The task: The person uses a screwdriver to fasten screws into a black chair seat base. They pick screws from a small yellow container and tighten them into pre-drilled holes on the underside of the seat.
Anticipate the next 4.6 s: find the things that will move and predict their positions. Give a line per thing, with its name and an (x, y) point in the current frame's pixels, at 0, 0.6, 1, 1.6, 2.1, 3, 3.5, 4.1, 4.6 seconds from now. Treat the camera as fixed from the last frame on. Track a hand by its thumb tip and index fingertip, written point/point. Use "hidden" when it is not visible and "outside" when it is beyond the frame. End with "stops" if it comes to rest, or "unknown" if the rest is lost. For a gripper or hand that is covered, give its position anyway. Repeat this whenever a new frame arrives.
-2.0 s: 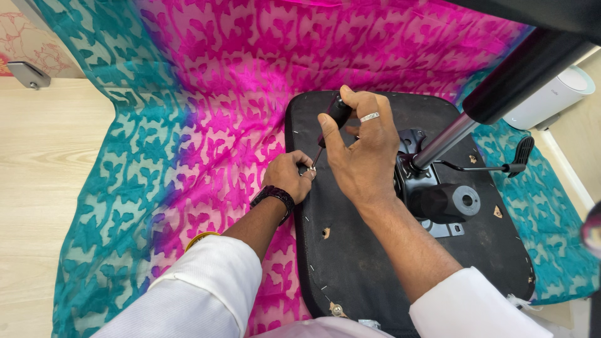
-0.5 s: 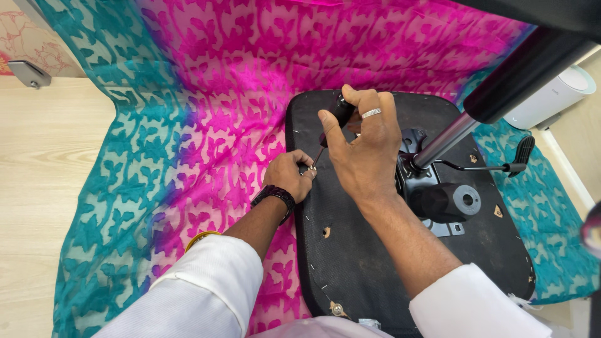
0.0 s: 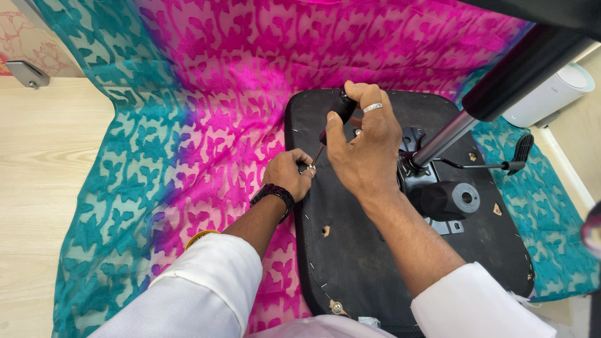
right hand: (331, 111)/(345, 87) (323, 114)/(345, 90) (322, 112)/(344, 90) (328, 115)/(345, 89) (326, 113)/(340, 87) stops

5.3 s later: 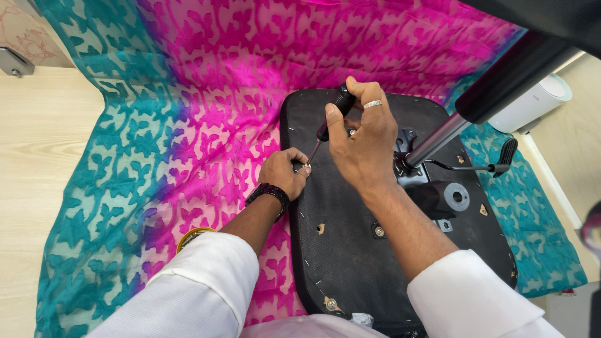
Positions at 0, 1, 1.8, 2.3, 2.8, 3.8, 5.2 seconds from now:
right hand: (330, 105)/(345, 85) (320, 110)/(341, 89) (317, 112)/(337, 95) (325, 114)/(343, 90) (322, 114)/(338, 90) (326, 107)/(341, 86) (329, 111)/(347, 103)

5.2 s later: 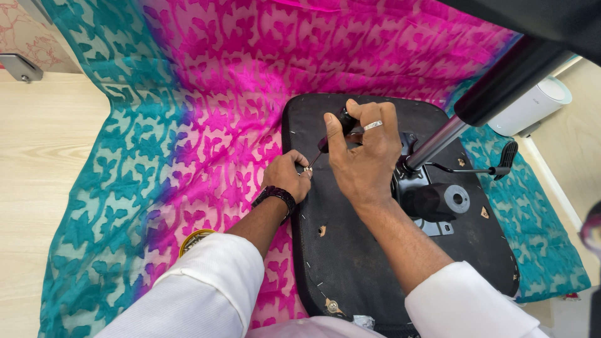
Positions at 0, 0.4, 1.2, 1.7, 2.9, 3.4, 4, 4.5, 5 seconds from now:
right hand: (330, 116)/(347, 108) (336, 115)/(354, 108) (324, 112)/(340, 101) (335, 110)/(349, 99) (323, 111)/(338, 97) (324, 111)/(339, 98) (326, 111)/(341, 95) (317, 112)/(333, 96) (326, 110)/(344, 90)

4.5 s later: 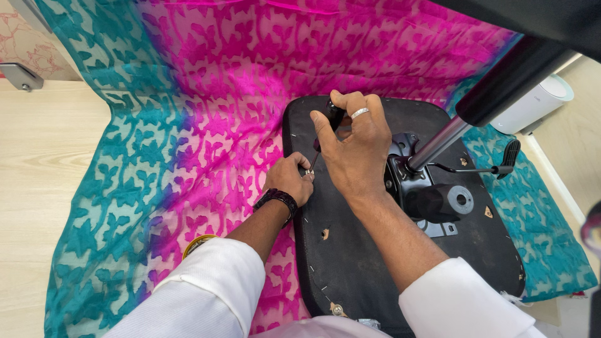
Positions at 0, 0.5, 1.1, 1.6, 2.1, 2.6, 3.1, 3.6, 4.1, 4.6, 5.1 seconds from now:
right hand: (316, 116)/(332, 100) (326, 113)/(342, 93) (324, 116)/(340, 99) (318, 120)/(335, 102) (330, 112)/(341, 94) (325, 119)/(342, 102) (321, 114)/(342, 94) (328, 113)/(340, 89) (325, 113)/(342, 92) (325, 110)/(339, 97) (323, 114)/(338, 99)

